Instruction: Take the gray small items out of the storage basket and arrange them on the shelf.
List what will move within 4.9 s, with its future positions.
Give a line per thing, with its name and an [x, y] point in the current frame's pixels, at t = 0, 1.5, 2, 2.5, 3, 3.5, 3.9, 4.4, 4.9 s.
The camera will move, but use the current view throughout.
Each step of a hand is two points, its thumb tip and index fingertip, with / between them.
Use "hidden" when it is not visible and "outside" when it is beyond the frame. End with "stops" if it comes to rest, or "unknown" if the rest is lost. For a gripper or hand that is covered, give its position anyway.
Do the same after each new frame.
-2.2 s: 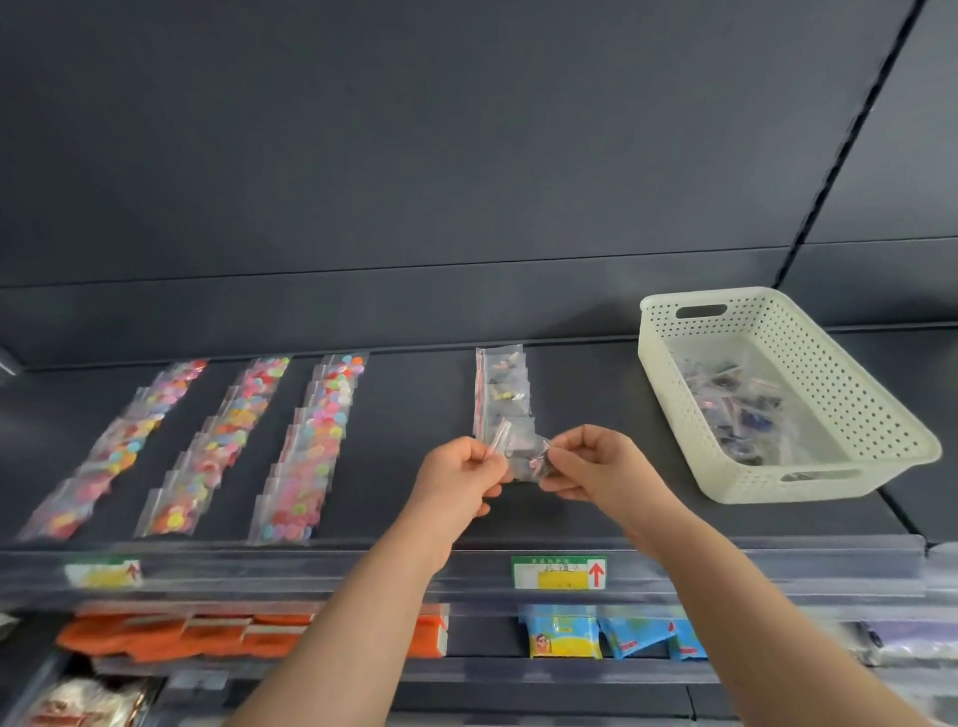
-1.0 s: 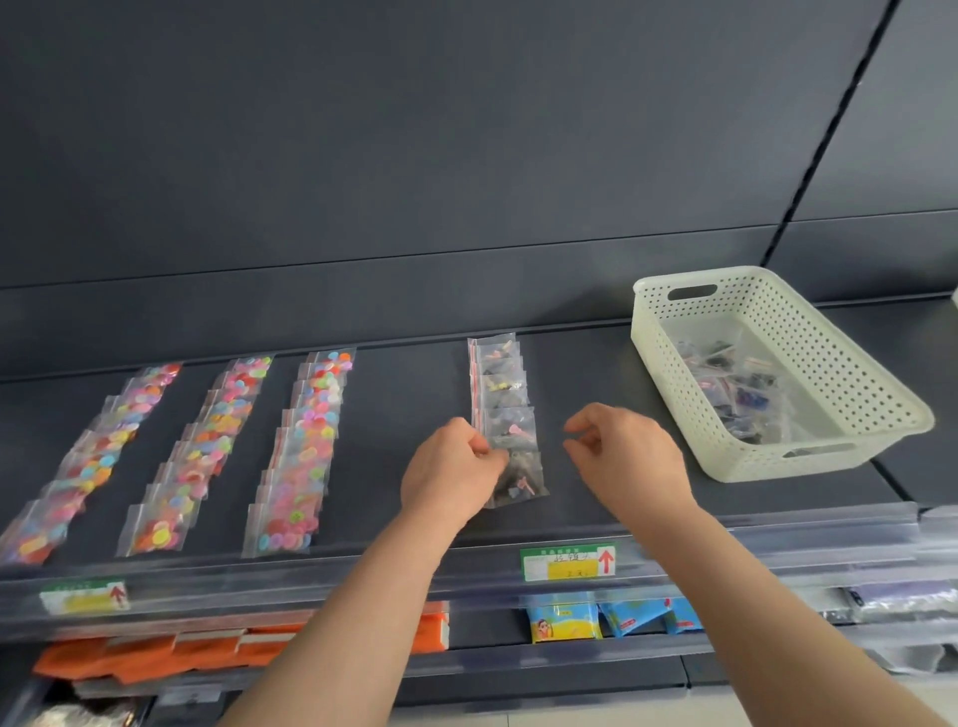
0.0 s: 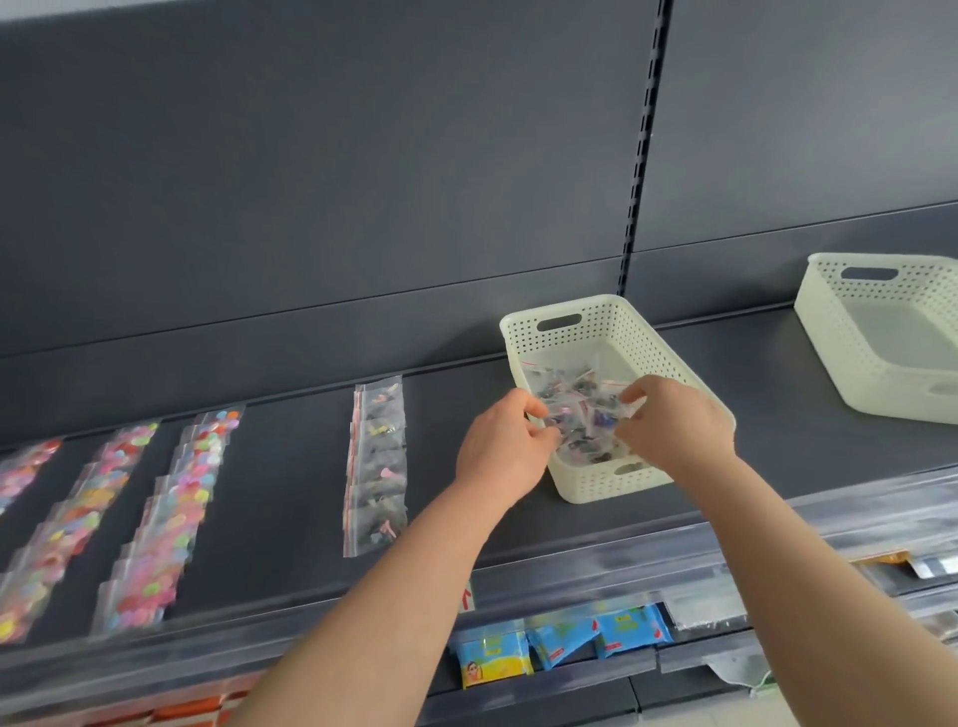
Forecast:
small zip bag with blue and gray zipper pulls: hidden hidden hidden hidden hidden [641, 384] [562, 368] [479, 400] [473, 383]
cream perforated basket of small bags: [611, 393] [605, 394] [605, 394] [605, 394] [677, 372] [677, 375] stops
left hand: [556, 421]/[547, 409] [335, 541]/[337, 555] [345, 538]/[329, 541] [520, 405]/[509, 398] [620, 376]/[600, 373] [622, 376]/[601, 371] [542, 349]/[550, 352] [459, 402]/[460, 387] [447, 380]/[449, 388]
right hand: [628, 420]/[623, 396] [383, 524]/[393, 506] [385, 525]/[405, 502] [571, 391]/[555, 389] [696, 374]/[666, 363] [656, 375]/[663, 370] [567, 340]/[562, 330] [497, 382]/[502, 364] [491, 362]/[487, 351]

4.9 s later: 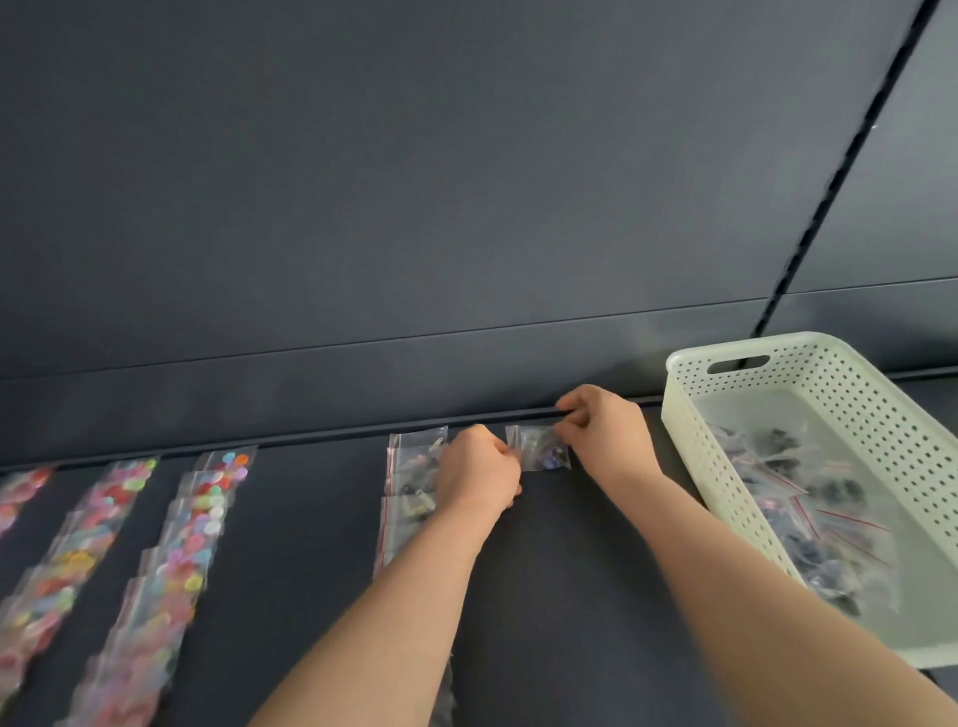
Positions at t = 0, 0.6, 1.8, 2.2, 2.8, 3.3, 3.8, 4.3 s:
small zip bag with blue and gray zipper pulls: [539, 447] [534, 435] stops
small zip bag of gray zipper pulls: hidden hidden hidden hidden [795, 475] [583, 481] [564, 497] [534, 456]
left hand: [507, 446]/[511, 460] [508, 429]/[498, 437] [738, 459]/[739, 458] [751, 465]/[760, 469] [803, 502]/[783, 447] [571, 482]/[576, 480] [533, 495]/[545, 503] [501, 460]/[500, 483]
right hand: [566, 425]/[560, 408] [598, 419]/[585, 406] [819, 534]/[821, 496] [829, 554]/[831, 482] [796, 463]/[795, 407] [614, 486]/[609, 494] [608, 474]/[596, 489] [555, 433]/[563, 450]

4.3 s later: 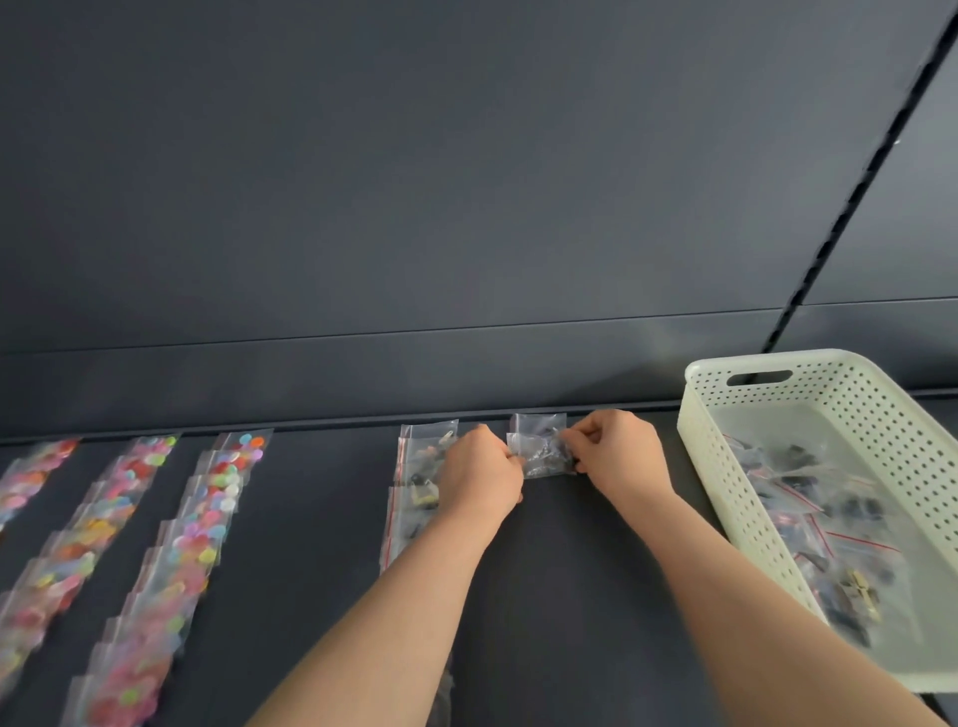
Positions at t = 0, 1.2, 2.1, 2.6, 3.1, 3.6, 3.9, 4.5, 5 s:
small zip bag with gray and brass zipper pulls: hidden [778, 490] [654, 484] [564, 490] [551, 489] stops
left hand: [509, 455]/[507, 478] [762, 470]/[752, 467] [625, 458]/[636, 461] [534, 496]/[539, 492] [515, 490]/[525, 514] [522, 475]/[506, 482] [508, 438]/[506, 435] [491, 447]/[505, 453] [497, 446]/[505, 460]
right hand: [563, 431]/[571, 448] [803, 478]/[841, 525] [703, 429]/[676, 432] [603, 492]/[592, 507] [588, 469]/[586, 486] [583, 461]/[599, 474] [592, 441]/[594, 426] [590, 432]/[592, 459] [585, 430]/[585, 458]

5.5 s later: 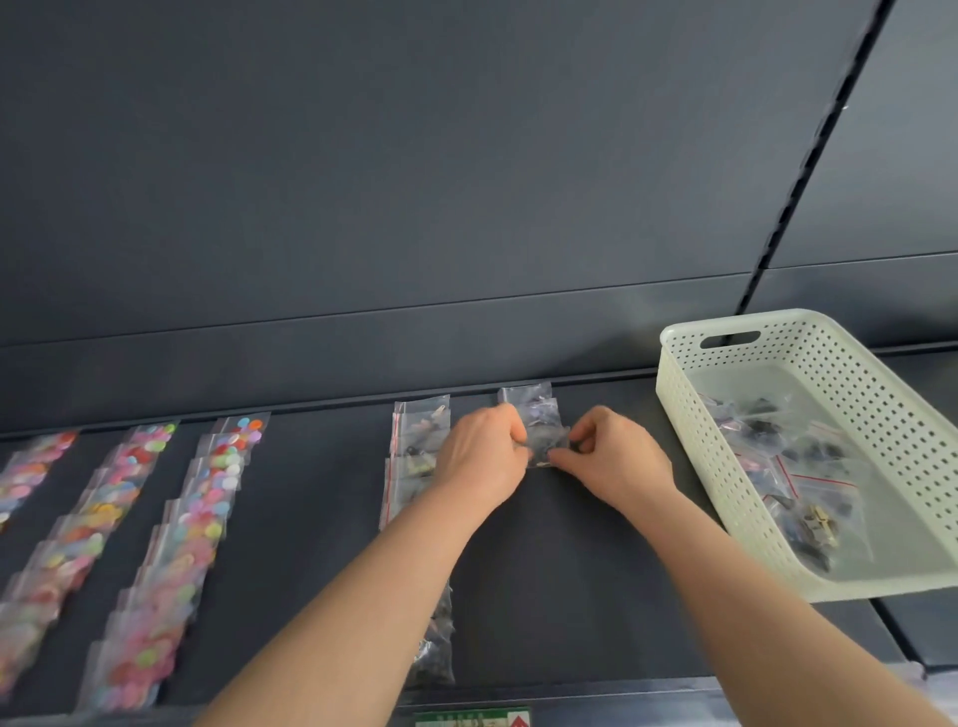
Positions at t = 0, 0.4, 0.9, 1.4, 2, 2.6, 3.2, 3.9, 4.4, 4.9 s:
small zip bag with pink zipper pull: hidden hidden hidden [745, 450] [707, 422] [580, 481] [554, 485] [553, 466] [530, 466] [530, 466]
small zip bag with gold zipper pulls: [820, 520] [820, 520] [820, 520] [820, 520] [820, 520] [820, 520] [820, 520] [820, 520] [820, 520] [881, 459]
cream perforated basket of small bags: [816, 450] [816, 450] [816, 450] [828, 448] [843, 447] [843, 447] [843, 447] [843, 447] [829, 448] [831, 442]
left hand: [519, 444]/[520, 434] [521, 449]/[519, 436] [734, 433]/[726, 421] [754, 427]/[753, 424] [706, 405]/[706, 400] [565, 486]/[570, 484] [515, 492]/[518, 477] [536, 433]/[521, 418] [771, 430]/[749, 413] [775, 423]/[754, 400]
right hand: [553, 447]/[576, 440] [559, 448]/[565, 447] [815, 422]/[786, 425] [775, 460]/[762, 455] [739, 411]/[737, 440] [599, 487]/[598, 488] [581, 466]/[583, 476] [604, 434]/[597, 433] [910, 460]/[878, 444] [893, 455]/[895, 402]

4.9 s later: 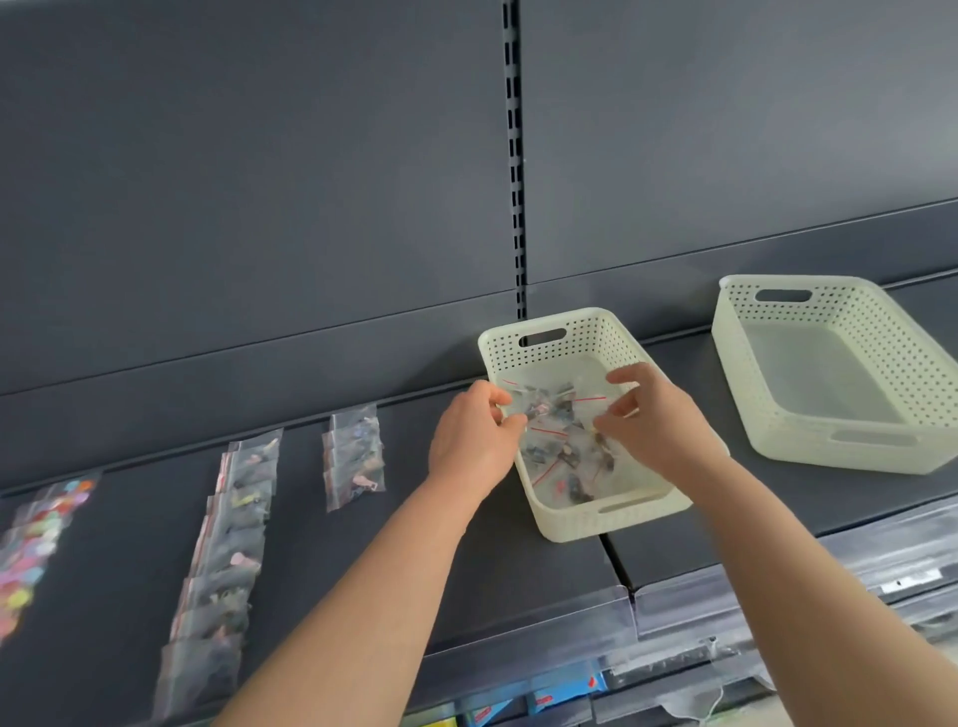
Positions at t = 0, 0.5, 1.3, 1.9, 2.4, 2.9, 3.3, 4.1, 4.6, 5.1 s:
small zip bag with gold zipper pulls: [602, 426] [428, 442] [354, 510] stops
small zip bag of silver-gray zipper pulls: hidden hidden hidden hidden hidden [581, 414] [515, 390] [343, 499] [331, 502] [365, 539]
cream perforated basket of small bags: [596, 420] [611, 415] [611, 415] [611, 415] [611, 415] [630, 408] stops
left hand: [518, 409]/[508, 393] [408, 425]/[417, 432] [328, 506]/[326, 523] [415, 447]/[404, 454] [545, 418]/[532, 407] [561, 407]/[551, 399] [510, 388]/[486, 350] [323, 493]/[326, 508] [314, 495]/[316, 510] [330, 544]/[335, 558]
right hand: [604, 421]/[607, 379] [442, 423]/[443, 390] [371, 480]/[384, 471] [450, 419]/[446, 416] [618, 409]/[598, 409] [604, 425]/[588, 397] [531, 375]/[522, 331] [409, 468]/[403, 478] [360, 550]/[363, 518] [388, 524]/[391, 505]

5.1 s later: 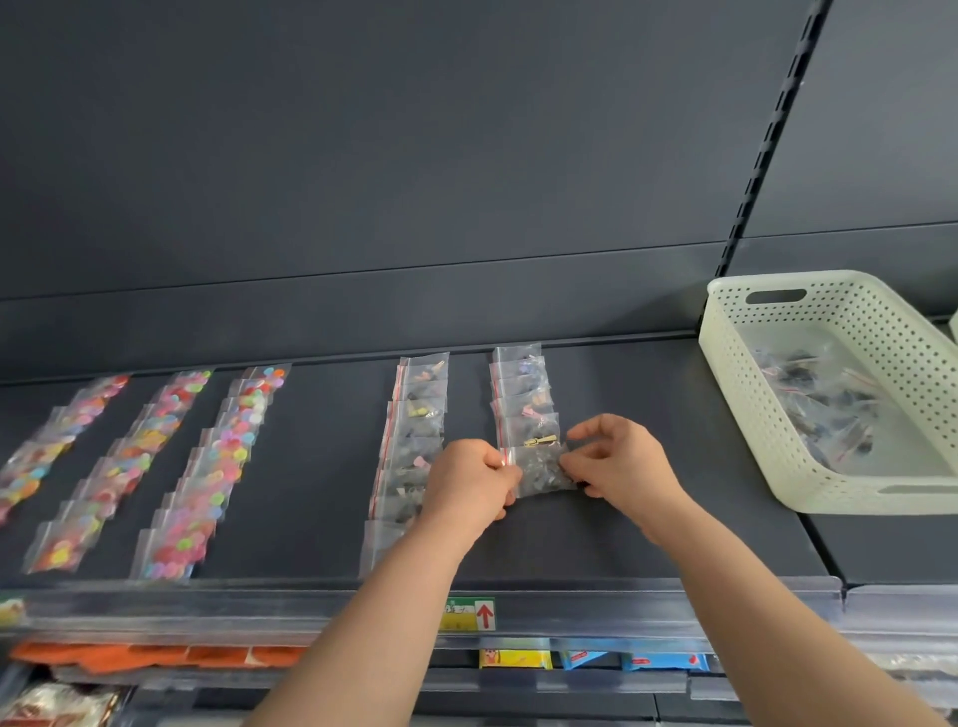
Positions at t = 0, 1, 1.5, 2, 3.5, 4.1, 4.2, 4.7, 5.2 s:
small zip bag of dark gray zipper pulls: hidden hidden [821, 405] [824, 364] [538, 500] [550, 499] stops
cream perforated basket of small bags: [838, 391] [838, 391] [843, 394] [860, 393] stops
left hand: [507, 466]/[513, 480] [743, 402]/[725, 398] [790, 393]/[764, 380] [760, 367]/[739, 375] [512, 483]/[514, 490] [595, 437]/[574, 432] [658, 433]/[636, 427] [804, 398]/[771, 374] [806, 398]/[774, 373]
right hand: [566, 460]/[570, 443] [842, 377]/[812, 373] [824, 399]/[831, 402] [816, 346]/[815, 345] [559, 474]/[567, 480] [666, 417]/[653, 417] [725, 401]/[709, 403] [839, 433]/[835, 420] [840, 434]/[835, 435]

